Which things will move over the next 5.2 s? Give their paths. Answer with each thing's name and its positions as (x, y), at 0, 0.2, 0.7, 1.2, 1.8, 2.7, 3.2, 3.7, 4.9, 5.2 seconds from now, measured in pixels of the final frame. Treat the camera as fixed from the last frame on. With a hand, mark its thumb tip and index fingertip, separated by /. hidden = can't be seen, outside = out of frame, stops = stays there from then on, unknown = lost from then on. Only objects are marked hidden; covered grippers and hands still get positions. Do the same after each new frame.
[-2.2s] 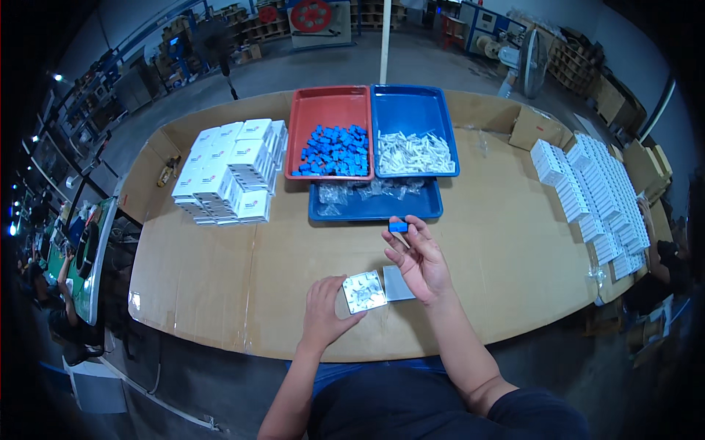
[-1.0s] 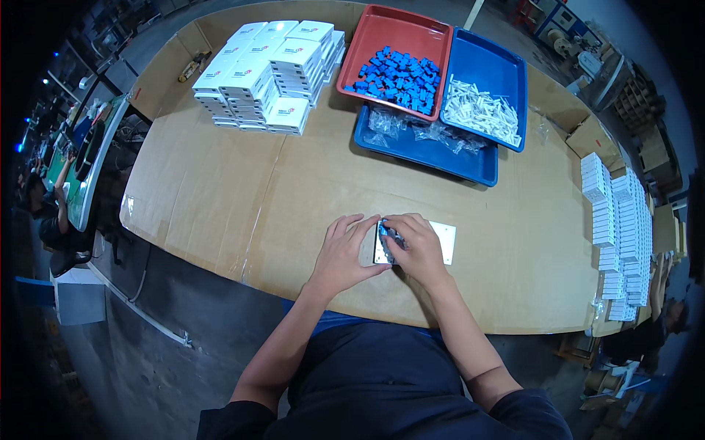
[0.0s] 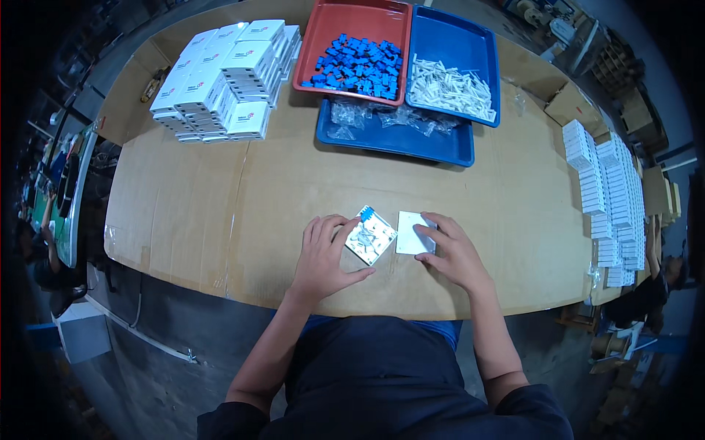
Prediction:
small blue connector: (367, 213) (367, 212) (368, 265) (368, 272) (399, 279) (400, 279) (398, 276) (396, 277) hidden hidden
white plastic box base: (370, 235) (368, 234) (345, 256) (348, 262) (380, 266) (381, 271) (380, 267) (379, 267) (367, 288) (367, 289)
white square lid with logo: (416, 233) (424, 237) (418, 224) (484, 204) (418, 236) (385, 256) (384, 253) (383, 253) (382, 285) (381, 288)
left hand: (365, 267)/(358, 223) (363, 266)/(356, 222) (308, 239)/(352, 224) (319, 245)/(365, 240) (351, 240)/(396, 243) (353, 240)/(391, 240) (359, 237)/(392, 240) (362, 235)/(392, 241) (349, 247)/(389, 247) (345, 249)/(388, 248)
right hand: (421, 258)/(420, 231) (428, 252)/(425, 234) (427, 222)/(433, 204) (513, 205)/(482, 174) (431, 226)/(399, 207) (383, 260)/(368, 240) (376, 249)/(366, 245) (375, 246)/(367, 250) (379, 320)/(370, 265) (378, 324)/(366, 267)

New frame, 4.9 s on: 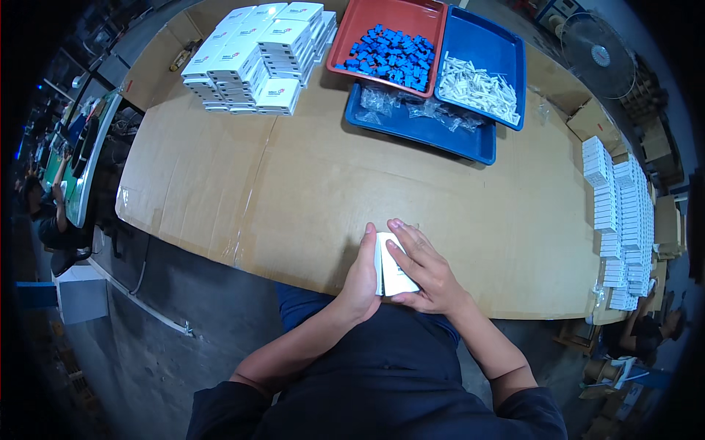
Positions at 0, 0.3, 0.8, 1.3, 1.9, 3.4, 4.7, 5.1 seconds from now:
white plastic box base: (380, 267) (379, 268) (391, 267) (396, 260) (413, 246) (413, 251) (397, 240) (404, 236)
white square lid with logo: (397, 264) (395, 266) (393, 264) (397, 269) (410, 254) (410, 260) (400, 249) (414, 241)
left hand: (366, 225)/(405, 231) (362, 226)/(405, 231) (390, 261)/(399, 233) (394, 276)/(400, 245) (388, 257)/(373, 211) (401, 272)/(400, 232) (387, 247)/(393, 232) (392, 228)/(401, 222)
right hand: (388, 301)/(386, 243) (387, 305)/(382, 245) (410, 256)/(415, 222) (415, 267)/(411, 240) (406, 259)/(420, 228) (418, 270)/(422, 241) (409, 254)/(412, 233) (428, 230)/(423, 210)

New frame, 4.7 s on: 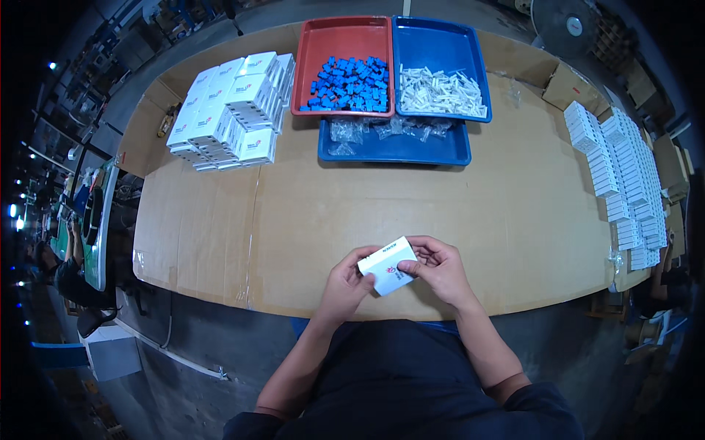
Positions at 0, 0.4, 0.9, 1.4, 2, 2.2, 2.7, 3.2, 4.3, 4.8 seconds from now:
white plastic box base: (386, 261) (392, 255) (396, 254) (433, 236) (498, 262) (561, 253) (639, 213) (638, 212) hidden hidden
white square lid with logo: (390, 268) (402, 258) (417, 245) (433, 231) (496, 258) (559, 249) (639, 213) (638, 212) hidden hidden
left hand: (375, 269)/(382, 254) (378, 250)/(388, 242) (387, 256)/(383, 240) (353, 251)/(379, 238) (387, 274)/(390, 264) (381, 272)/(384, 263) (396, 282)/(384, 269) (393, 283)/(378, 268) (405, 284)/(404, 280) (331, 263)/(327, 257)
right hand: (400, 271)/(400, 251) (412, 245)/(405, 227) (403, 258)/(405, 240) (461, 237)/(434, 211) (497, 273)/(509, 240) (555, 257)/(575, 242) (630, 208)/(644, 220) (630, 203)/(639, 213) (582, 218)/(583, 209) (447, 204)/(445, 192)

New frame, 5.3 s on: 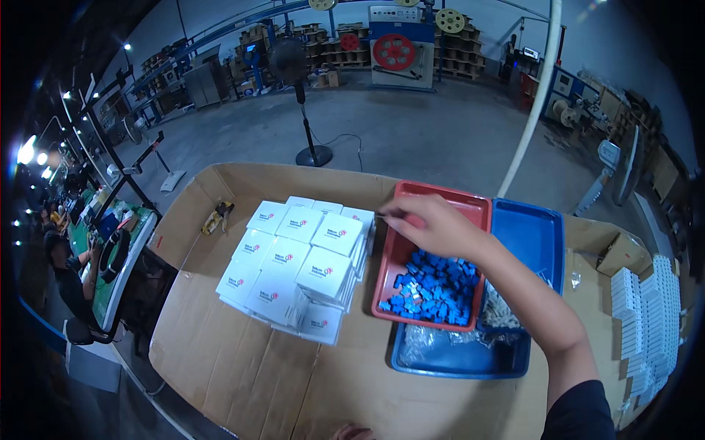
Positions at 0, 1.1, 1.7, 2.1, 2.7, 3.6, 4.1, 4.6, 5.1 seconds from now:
white lidded box with logo: (327, 207) (295, 198) (302, 159) (430, 351) outside outside outside outside outside
left hand: outside/(365, 435) outside/(372, 439) outside/(367, 433) (373, 432)/(364, 423) outside/(437, 439) outside outside outside outside
right hand: (388, 226)/(382, 216) (305, 206)/(312, 198) (329, 164)/(333, 150) (440, 348)/(429, 336) outside outside outside outside outside

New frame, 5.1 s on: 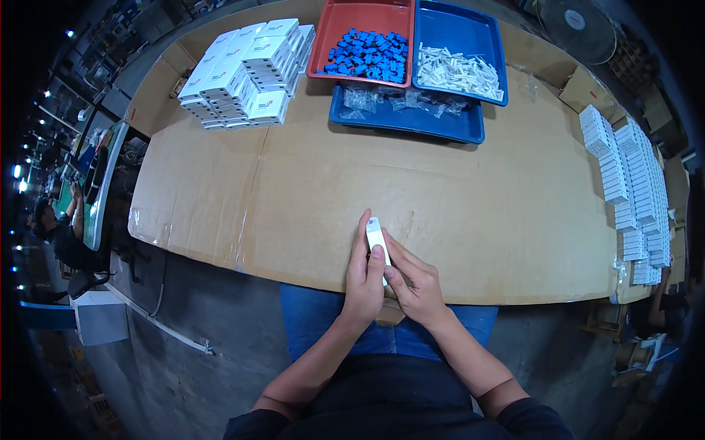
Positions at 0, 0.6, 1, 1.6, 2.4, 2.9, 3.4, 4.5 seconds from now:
white lidded box with logo: (378, 249) (380, 254) (381, 247) (364, 264) (361, 272) (367, 248) (397, 270) (376, 252)
left hand: (377, 245)/(367, 215) (379, 254)/(374, 224) (390, 266)/(363, 215) (371, 291)/(352, 232) (352, 290)/(353, 238) (366, 266)/(357, 218) (374, 251)/(407, 247) (366, 245)/(373, 230)
right hand: (382, 271)/(386, 237) (386, 271)/(387, 240) (402, 255)/(390, 234) (365, 274)/(368, 241) (369, 274)/(364, 248) (388, 269)/(387, 231) (384, 304)/(395, 244) (388, 279)/(388, 245)

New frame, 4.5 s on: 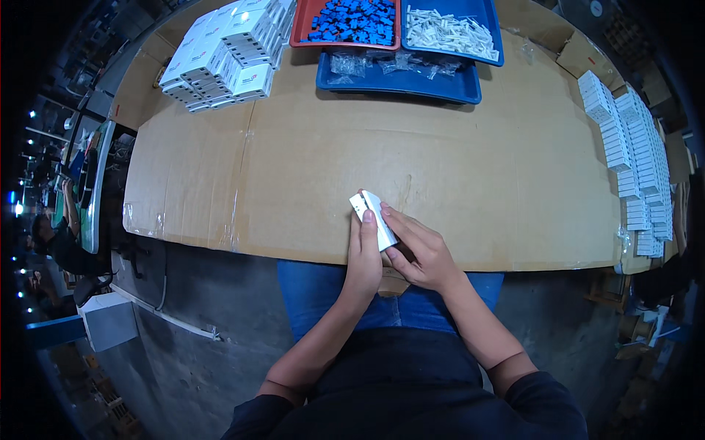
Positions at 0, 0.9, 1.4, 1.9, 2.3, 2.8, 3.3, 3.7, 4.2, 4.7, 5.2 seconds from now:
white lidded box with logo: (373, 220) (370, 216) (376, 210) (380, 223) (371, 217) (364, 225) (373, 240) (365, 245) (370, 217) (400, 234) (407, 223)
left hand: (362, 214)/(369, 198) (359, 201)/(377, 208) (390, 238)/(353, 173) (382, 231)/(364, 179) (361, 230)/(356, 184) (360, 237)/(343, 186) (391, 267)/(359, 200) (358, 265)/(355, 207) (368, 240)/(350, 187) (377, 217)/(410, 213) (398, 232)/(397, 201)
right hand: (388, 248)/(386, 212) (391, 234)/(384, 210) (400, 217)/(385, 206) (385, 242)/(388, 201) (377, 250)/(383, 211) (389, 235)/(380, 205) (373, 240)/(372, 212) (371, 248)/(368, 216) (390, 226)/(380, 205) (384, 271)/(396, 205) (432, 248)/(411, 192)

